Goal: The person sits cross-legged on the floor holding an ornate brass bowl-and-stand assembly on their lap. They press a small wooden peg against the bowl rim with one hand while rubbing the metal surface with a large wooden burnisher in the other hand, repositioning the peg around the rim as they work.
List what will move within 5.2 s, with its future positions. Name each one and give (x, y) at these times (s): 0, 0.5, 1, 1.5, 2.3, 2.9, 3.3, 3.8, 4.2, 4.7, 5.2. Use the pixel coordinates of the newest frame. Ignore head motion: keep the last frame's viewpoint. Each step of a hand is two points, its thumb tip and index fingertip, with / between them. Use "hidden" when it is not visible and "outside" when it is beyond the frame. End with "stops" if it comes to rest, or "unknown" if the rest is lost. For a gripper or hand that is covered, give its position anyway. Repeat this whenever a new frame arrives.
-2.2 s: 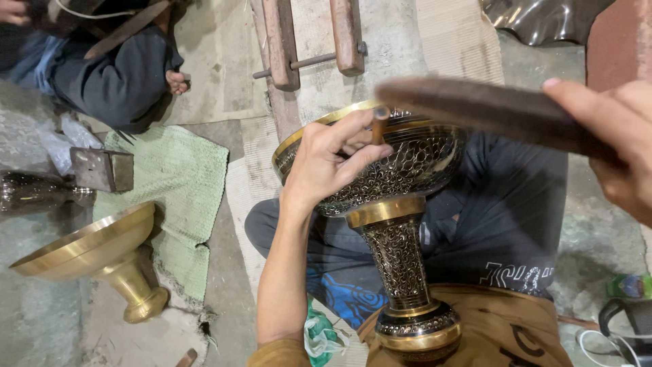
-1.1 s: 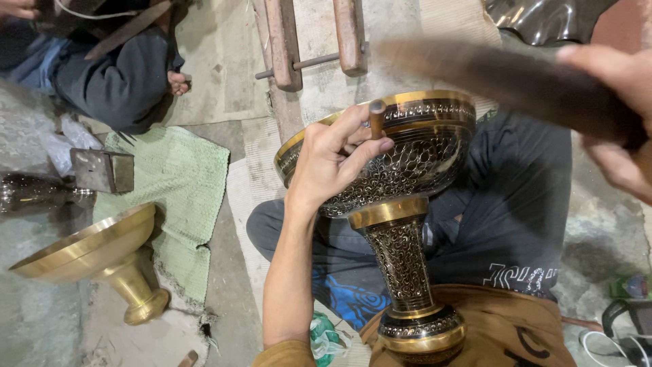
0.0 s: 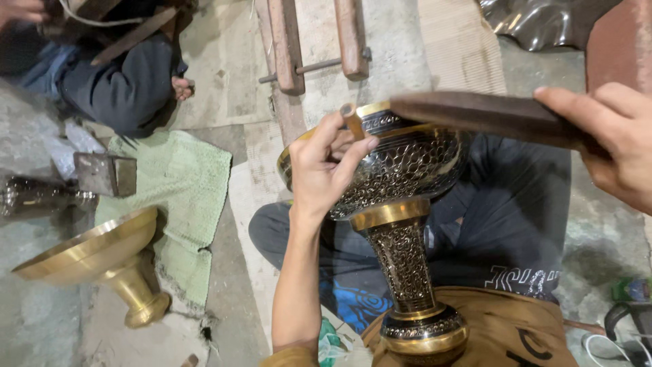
long dark wooden burnisher: (499, 116) (471, 87) (492, 98) (489, 93) (500, 74) (496, 110) (480, 132) (481, 123) (490, 122) (489, 128) (518, 104)
small orange-brown peg: (354, 122) (365, 126) (367, 121) (366, 118) (367, 119) (367, 124) (376, 132) (376, 135) (378, 133) (381, 134) (384, 129)
left hand: (373, 138)/(358, 111) (374, 139)/(364, 123) (379, 142)/(372, 110) (377, 140)/(370, 114) (377, 140)/(373, 109) (382, 142)/(377, 109) (386, 155)/(379, 122) (386, 154)/(373, 137) (388, 154)/(384, 123) stops
right hand: (591, 140)/(543, 90) (581, 94)/(524, 48) (583, 127)/(534, 70) (563, 124)/(536, 66) (568, 133)/(549, 67) (572, 149)/(544, 92) (548, 172)/(518, 118) (558, 148)/(538, 98) (575, 149)/(547, 94) (572, 155)/(543, 102) (563, 152)/(559, 84)

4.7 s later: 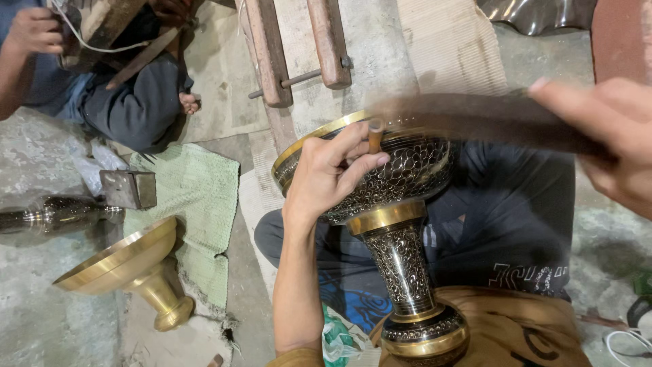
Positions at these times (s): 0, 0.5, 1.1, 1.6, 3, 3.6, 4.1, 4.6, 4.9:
long dark wooden burnisher: (489, 120) (514, 95) (499, 101) (557, 82) (495, 128) (496, 128) (545, 101) (509, 123) (542, 95)
small orange-brown peg: (375, 137) (377, 132) (362, 118) (365, 120) (384, 124) stops
left hand: (384, 157)/(376, 127) (385, 155)/(380, 124) (379, 140)/(363, 117) (381, 140)/(363, 128) (384, 147)/(386, 105) (383, 150)/(389, 103) (389, 151)/(396, 112) (388, 149)/(395, 112) (385, 148)/(393, 106)
right hand: (580, 142)/(542, 90) (567, 141)/(555, 72) (570, 130)/(529, 79) (582, 97)/(529, 51) (574, 171)/(547, 111) (562, 168)/(543, 110) (559, 156)/(580, 92) (580, 160)/(565, 115) (574, 164)/(560, 117)

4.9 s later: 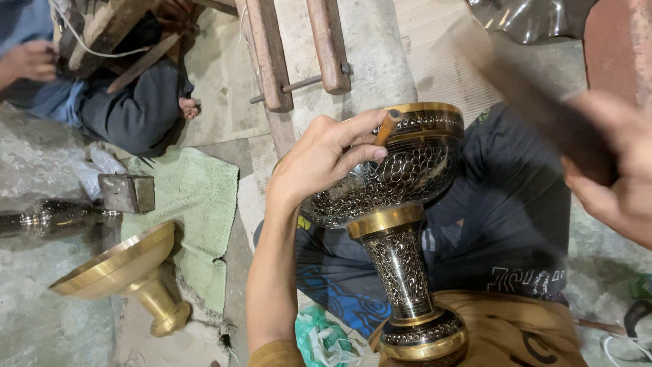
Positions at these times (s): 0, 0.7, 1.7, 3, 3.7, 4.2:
long dark wooden burnisher: (537, 102) (502, 125) (474, 90) (478, 65) (447, 70) (503, 109)
small orange-brown peg: (387, 127) (360, 132) (355, 129) (359, 124) (350, 128) (344, 135)
left hand: (384, 153)/(392, 111) (378, 146)/(365, 112) (374, 140)/(353, 115) (373, 140)/(359, 112) (370, 135)/(354, 133) (361, 143)/(344, 118)
right hand: (569, 170)/(555, 123) (564, 176)/(534, 118) (581, 88)/(520, 43) (592, 88)/(529, 48) (570, 64)/(511, 24) (582, 140)/(550, 83)

